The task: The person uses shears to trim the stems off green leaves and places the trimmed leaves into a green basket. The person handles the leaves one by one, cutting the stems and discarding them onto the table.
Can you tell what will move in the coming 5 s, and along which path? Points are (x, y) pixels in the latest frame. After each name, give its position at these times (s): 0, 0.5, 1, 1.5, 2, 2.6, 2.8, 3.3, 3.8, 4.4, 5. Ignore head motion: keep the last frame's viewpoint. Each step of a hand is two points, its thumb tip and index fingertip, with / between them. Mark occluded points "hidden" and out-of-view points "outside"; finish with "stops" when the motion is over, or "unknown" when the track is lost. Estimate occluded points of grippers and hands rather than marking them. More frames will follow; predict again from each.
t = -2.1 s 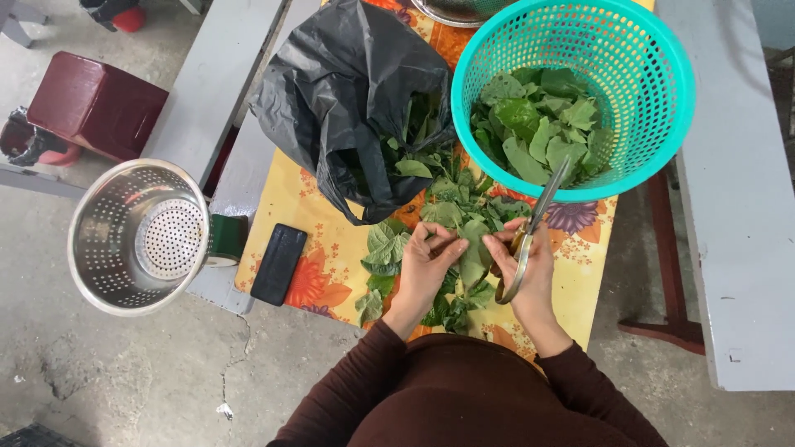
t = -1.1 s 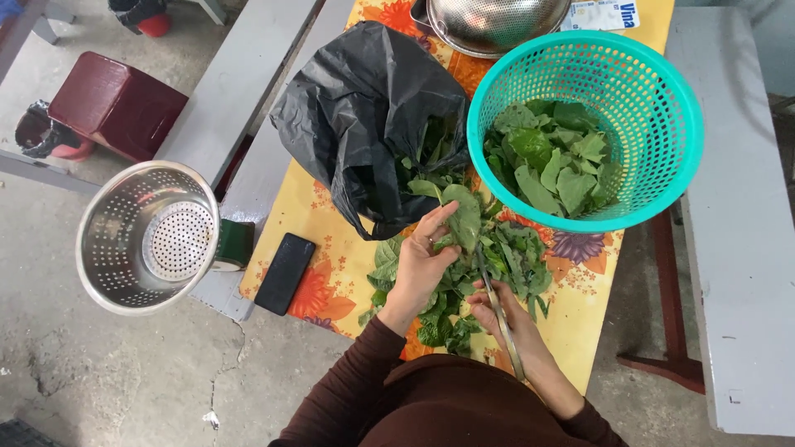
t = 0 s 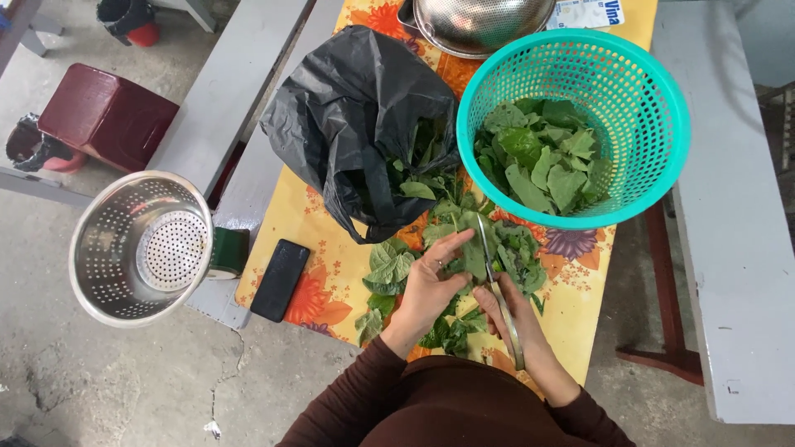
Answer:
metal shears: (497, 291) (518, 308) (507, 307) (501, 301) (526, 261) (528, 277) (527, 315) (502, 329) (498, 326) (493, 314) (492, 313)
small pale green leaf: (477, 248) (530, 179) hidden hidden hidden hidden hidden hidden hidden hidden hidden
large heart-shaped green leaf: hidden hidden hidden (409, 269) (476, 263) (455, 252) (445, 244) (443, 241) (441, 240) (449, 244) (456, 259)
left hand: (467, 278)/(473, 233) (522, 223)/(539, 167) (388, 281)/(391, 261) (391, 270)/(387, 271) (425, 265)/(410, 238) (452, 256)/(452, 244) (439, 250)/(436, 237) (437, 246)/(432, 221) (435, 246)/(430, 222) (445, 251)/(443, 236) (444, 241)/(445, 241)
right hand: (474, 290)/(475, 282) (509, 302)/(491, 315) (496, 303)/(484, 318) (479, 304)/(479, 308) (481, 272)/(509, 248) (485, 284)/(495, 267) (503, 326)/(502, 305) (483, 329)/(479, 326) (476, 334)/(483, 328) (474, 326)/(484, 322) (472, 326)/(483, 317)

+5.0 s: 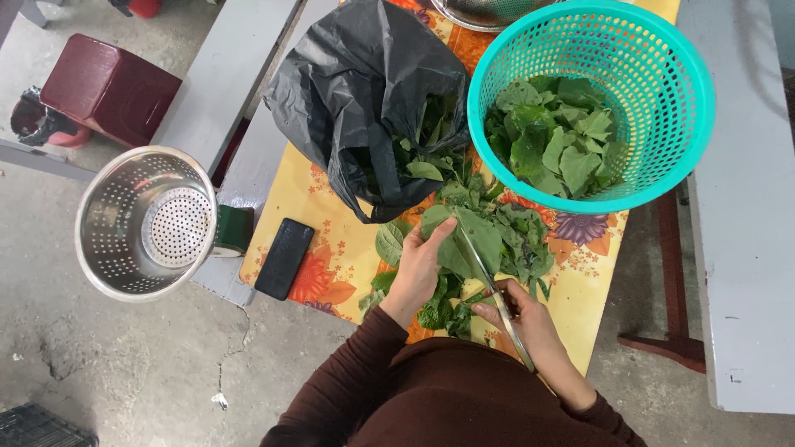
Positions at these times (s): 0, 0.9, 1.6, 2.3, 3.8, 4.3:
metal shears: (497, 296) (515, 263) (569, 229) (490, 258) (562, 216) (622, 182)
large heart-shaped green leaf: (462, 241) (491, 225) (559, 166) stops
medium green leaf: hidden hidden (427, 251) (437, 254) (500, 223) hidden
left hand: (451, 222)/(451, 222) (483, 210)/(473, 191) (438, 254)/(432, 248) (421, 246)/(411, 250) (384, 258)/(387, 228) (392, 236)/(376, 226)
right hand: (476, 308)/(488, 300) (509, 253)/(516, 273) (538, 234)/(536, 233) (457, 273)/(476, 254) (508, 223)/(546, 205) (563, 185)/(613, 177)

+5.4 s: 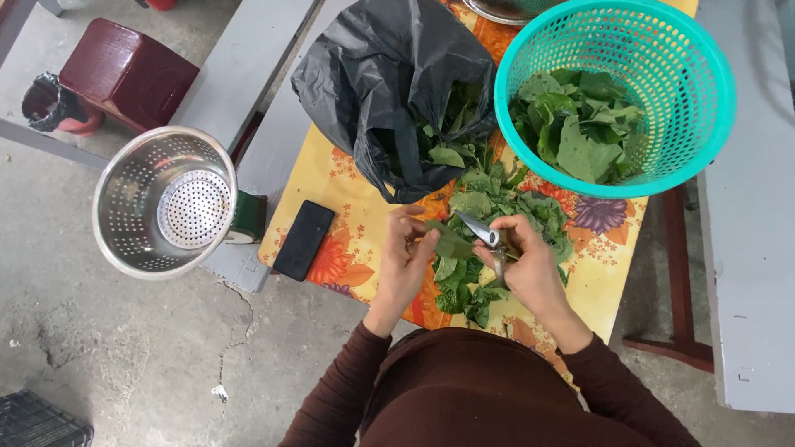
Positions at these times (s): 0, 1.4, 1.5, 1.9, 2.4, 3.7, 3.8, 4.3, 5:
metal shears: (493, 241) (502, 251) (504, 250) (514, 244) (550, 263) (638, 185) (609, 202) (503, 257) (524, 236)
green leaf with thin stem: (450, 241) (472, 184) (471, 182) (489, 210) (620, 110) hidden hidden hidden hidden
left hand: (433, 230)/(423, 224) (482, 201)/(472, 167) (482, 201)/(471, 169) (502, 221)/(497, 193) (495, 158)/(499, 133) (394, 258)/(389, 246) (385, 276)/(380, 264) (392, 287)/(378, 259) (408, 217)/(401, 219)
right hand: (475, 251)/(492, 231) (476, 249)/(486, 250) (480, 251)/(488, 255) (491, 246)/(498, 253) (531, 258)/(528, 282) (605, 173)/(615, 177) (565, 203)/(578, 201) (486, 268)/(499, 251) (498, 248)/(516, 226)

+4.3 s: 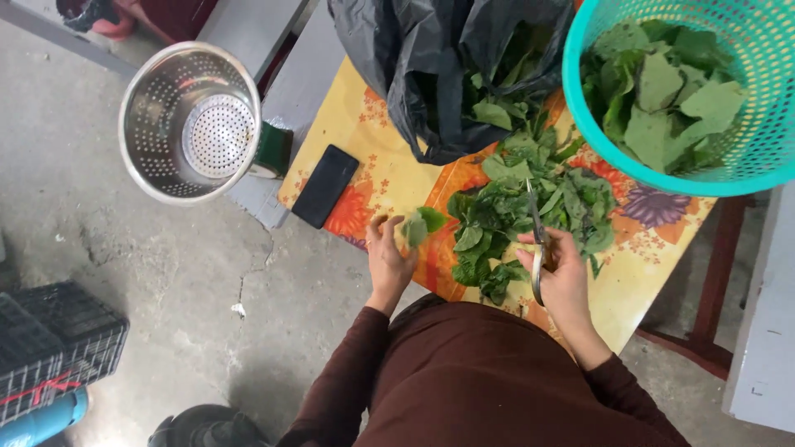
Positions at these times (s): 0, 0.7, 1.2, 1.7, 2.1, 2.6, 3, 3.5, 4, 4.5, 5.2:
metal shears: (539, 242) (570, 226) (606, 204) (621, 212) (616, 215) (536, 237) (578, 267) (550, 250) (557, 244) (571, 230) (714, 120)
large glossy leaf with dark blemish: hidden (473, 196) (514, 223) (524, 200) (516, 194) (517, 185) (529, 159) (537, 136) (551, 142) (566, 163) (672, 58)
left hand: (413, 251)/(402, 221) (441, 183)/(433, 182) (499, 216)/(482, 185) (488, 185)/(482, 167) (484, 190)/(493, 165) (516, 177)/(524, 182) (511, 159)/(504, 155) (525, 164)/(500, 151) (536, 169)/(521, 152) (554, 184)/(538, 160) (633, 100)/(634, 27)
right hand: (517, 251)/(535, 235) (537, 235)/(563, 212) (549, 217)/(580, 198) (559, 221)/(589, 210) (555, 220)/(580, 210) (535, 238)/(552, 219) (555, 270)/(550, 252) (527, 253)/(527, 244) (533, 247)/(536, 240) (548, 231)/(553, 212) (705, 114)/(664, 137)

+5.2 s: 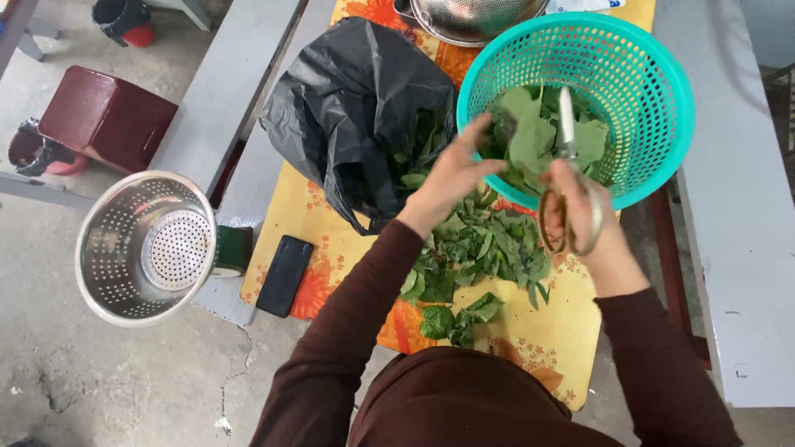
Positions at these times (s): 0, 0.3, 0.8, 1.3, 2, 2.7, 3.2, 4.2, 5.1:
metal shears: (569, 168) (561, 233) (528, 227) (610, 175) (546, 241) (539, 258) (519, 237) (554, 250) (505, 251)
large glossy leaf with dark blemish: (522, 130) (538, 130) stops
small oval green leaf: hidden hidden (461, 232) (528, 152) hidden hidden hidden hidden hidden
rounded green leaf: hidden hidden hidden hidden hidden hidden (471, 263) (465, 225) hidden
left hand: (504, 165)/(489, 114) (430, 223)/(437, 209) (444, 224)/(443, 219) (429, 223)/(436, 212) (462, 234)/(448, 223) (451, 219)/(449, 219) (441, 260)/(449, 257) (454, 228)/(448, 220) (416, 266)/(417, 251)
right hand: (558, 166)/(542, 185) (564, 232)/(529, 231) (495, 238)/(503, 228) (562, 173)/(576, 170) (514, 249)/(529, 239) (508, 271)/(523, 257) (482, 260)/(496, 242) (523, 253)/(533, 247) (486, 269)/(511, 248)

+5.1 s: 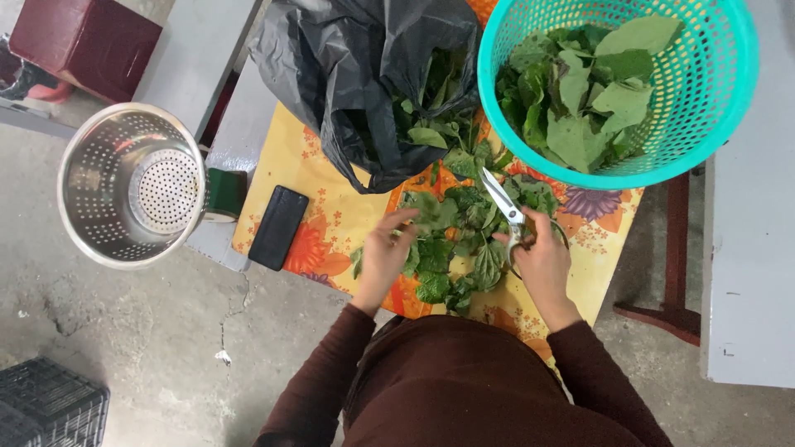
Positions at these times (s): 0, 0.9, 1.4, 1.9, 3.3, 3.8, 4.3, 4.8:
metal shears: (515, 220) (557, 259) (524, 270) (454, 239) (501, 220) (478, 247) (521, 309) (498, 310)
round spotted green leaf: hidden hidden hidden hidden (449, 220) (448, 238) (445, 222) (447, 230)
left hand: (418, 230)/(421, 214) (388, 233)/(386, 230) (370, 247)/(371, 243) (351, 253)/(353, 254) (422, 257)/(410, 232) (429, 234)/(435, 228) (437, 240)/(427, 193) (429, 250)/(435, 199)
right hand: (493, 237)/(522, 217) (531, 263)/(557, 246) (496, 284)/(516, 262) (444, 257)/(462, 238) (473, 243)/(499, 223) (462, 273)/(470, 239) (514, 336)/(504, 305) (484, 332)/(478, 304)

